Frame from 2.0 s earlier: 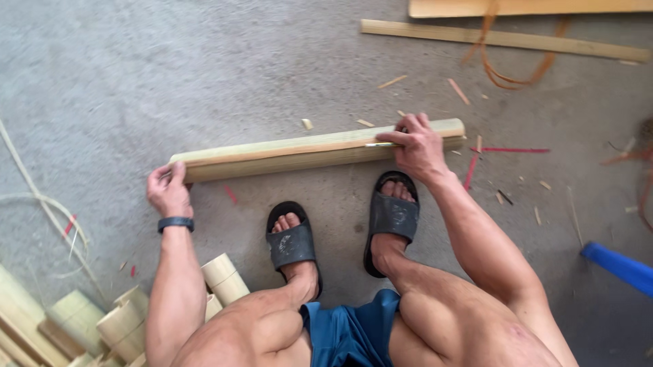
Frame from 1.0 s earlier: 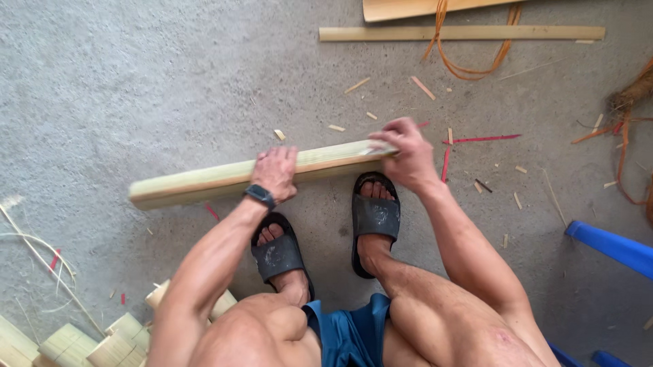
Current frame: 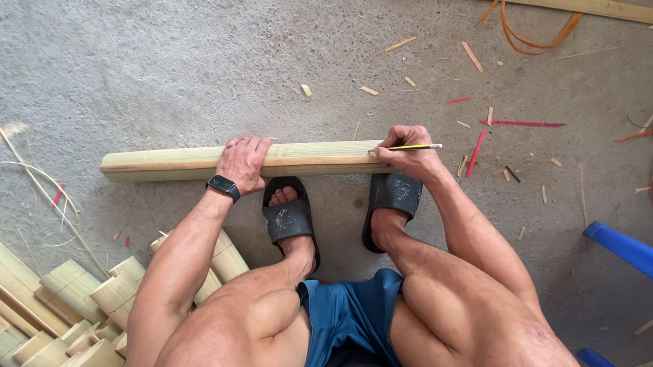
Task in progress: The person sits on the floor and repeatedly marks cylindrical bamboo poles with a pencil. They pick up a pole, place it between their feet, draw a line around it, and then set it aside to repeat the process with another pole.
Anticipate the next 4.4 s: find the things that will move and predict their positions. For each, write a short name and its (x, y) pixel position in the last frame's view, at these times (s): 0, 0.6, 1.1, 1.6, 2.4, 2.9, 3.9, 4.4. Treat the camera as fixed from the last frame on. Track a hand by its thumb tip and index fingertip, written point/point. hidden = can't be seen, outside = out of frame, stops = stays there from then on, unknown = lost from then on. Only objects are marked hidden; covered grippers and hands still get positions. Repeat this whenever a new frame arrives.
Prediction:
thin brown bamboo strip: (243, 164) (248, 141) stops
left hand: (257, 174)/(268, 140) (308, 151)/(300, 135) (323, 179)/(322, 146) (320, 179)/(323, 144) (324, 176)/(322, 145) (326, 178)/(324, 147) stops

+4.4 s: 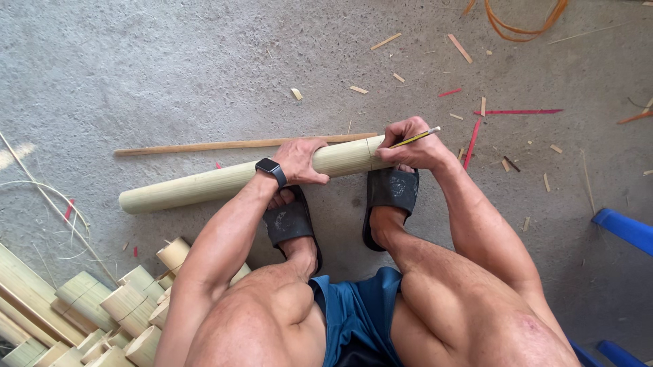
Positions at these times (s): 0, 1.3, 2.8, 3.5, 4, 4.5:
yellow and black pencil: (410, 141) (402, 153) (463, 7) (420, 88) (470, 80) (525, 71)
pale green bamboo pole: (260, 177) outside hidden hidden hidden hidden
pale yellow bamboo pole: hidden hidden outside (505, 37) (331, 126) (380, 173)
flat pale bamboo slat: outside outside outside (529, 13) (339, 111) (376, 162)
looped orange strap: (522, 22) (522, 22) (522, 22) (538, 1) outside (625, 66)
left hand: (326, 179)/(326, 148) outside (270, 168)/(269, 124) (358, 122)/(351, 111) (181, 175)/(176, 155) (254, 198)/(233, 192)
right hand: (381, 153)/(387, 153) (369, 149)/(375, 151) (473, 25)/outside (423, 89)/(422, 59) outside (521, 81)/(535, 89)

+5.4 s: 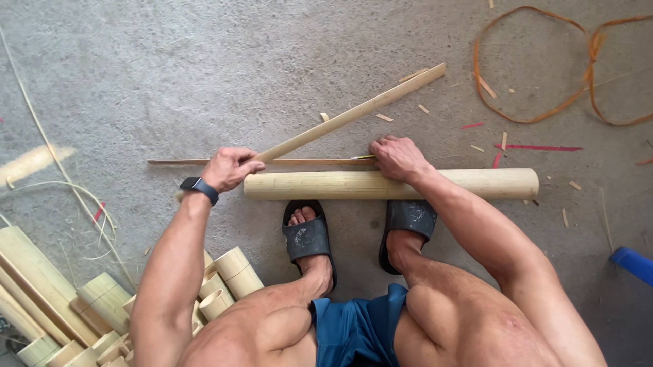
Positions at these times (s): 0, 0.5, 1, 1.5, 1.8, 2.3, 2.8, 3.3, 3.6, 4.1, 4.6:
yellow and black pencil: (364, 157) (482, 190) (502, 185) (540, 160) (519, 130) (544, 169) (490, 171) (442, 179) (448, 178) (424, 171) (425, 170)
thin brown bamboo strip: (276, 162) (350, 183) (358, 181) (371, 161) (369, 155) (370, 174) (331, 180) (281, 186) (278, 187) (270, 189) (268, 189)
pale yellow bamboo pole: (391, 185) (368, 192) (376, 186) (377, 184) (372, 182) (368, 179) (324, 179) (281, 188) stops
flat pale bamboo slat: (342, 119) (303, 104) stops
left hand: (259, 163)/(258, 155) (256, 187)/(247, 185) (246, 185)/(243, 187) (240, 187)/(236, 187) (234, 185)/(228, 184) (229, 182)/(223, 181) (198, 177)/(179, 174) (331, 193)/(339, 168) stops
right hand: (377, 161)/(375, 151) (474, 195)/(468, 182) (493, 187)/(494, 178) (521, 155)/(532, 150) (501, 134)/(509, 135) (516, 169)/(525, 165) (458, 173)/(459, 175) (422, 175)/(420, 182) (418, 170)/(409, 181) (396, 174)/(404, 175) (397, 178)/(404, 179)

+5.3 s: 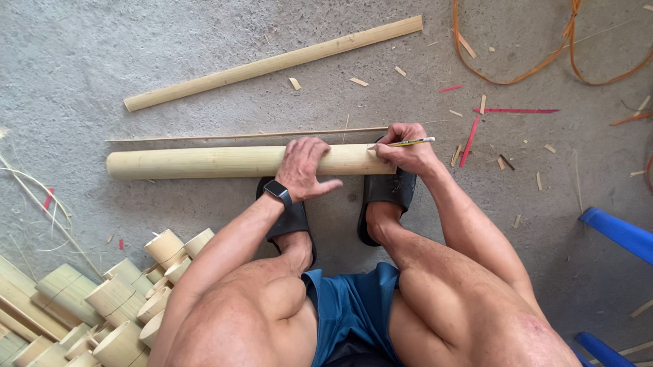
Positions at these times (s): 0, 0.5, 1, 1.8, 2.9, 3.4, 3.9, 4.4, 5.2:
yellow and black pencil: (404, 143) (406, 139) (408, 144) (436, 146) (393, 98) (375, 131) (405, 155) (402, 178) (409, 157)
thin brown bamboo strip: (247, 135) (247, 135) (247, 135) (247, 135) (247, 135) (261, 143) (293, 162) (292, 161) (298, 167)
flat pale bamboo slat: (274, 63) (274, 63) (274, 63) (274, 63) (274, 63) (273, 73) (296, 164) (294, 169) (298, 173)
left hand: (333, 184)/(323, 152) (323, 179)/(331, 150) (323, 174)/(330, 148) (315, 180)/(332, 134) (133, 256)/(87, 228) (255, 87)/(256, 81) (291, 163)/(291, 154) (206, 156)/(187, 150) (181, 162)/(177, 165)
right hand: (377, 148)/(384, 149) (378, 148)/(385, 148) (380, 154)/(387, 154) (403, 146)/(408, 148) (396, 103)/(390, 98) (386, 136)/(379, 129) (402, 160)/(400, 150) (409, 174)/(410, 169) (405, 173)/(408, 164)

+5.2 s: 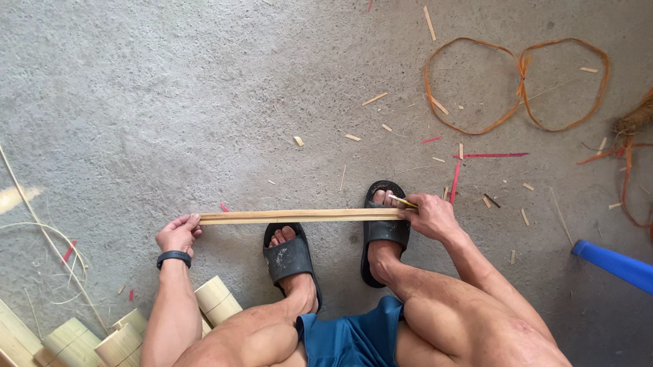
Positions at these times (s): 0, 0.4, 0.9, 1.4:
yellow and black pencil: (403, 201) (389, 194) (421, 183) (398, 209)
thin brown bamboo strip: (303, 214) (292, 198) (272, 214) (260, 212)
flat pale bamboo slat: (304, 219) (294, 200) (278, 214) (266, 214)
left hand: (196, 215)/(192, 218) (225, 189)/(210, 177) (306, 208)/(305, 208) (299, 208)/(298, 209)
right hand: (401, 215)/(403, 207) (386, 203)/(394, 200) (404, 172)/(389, 184) (372, 210)/(378, 210)

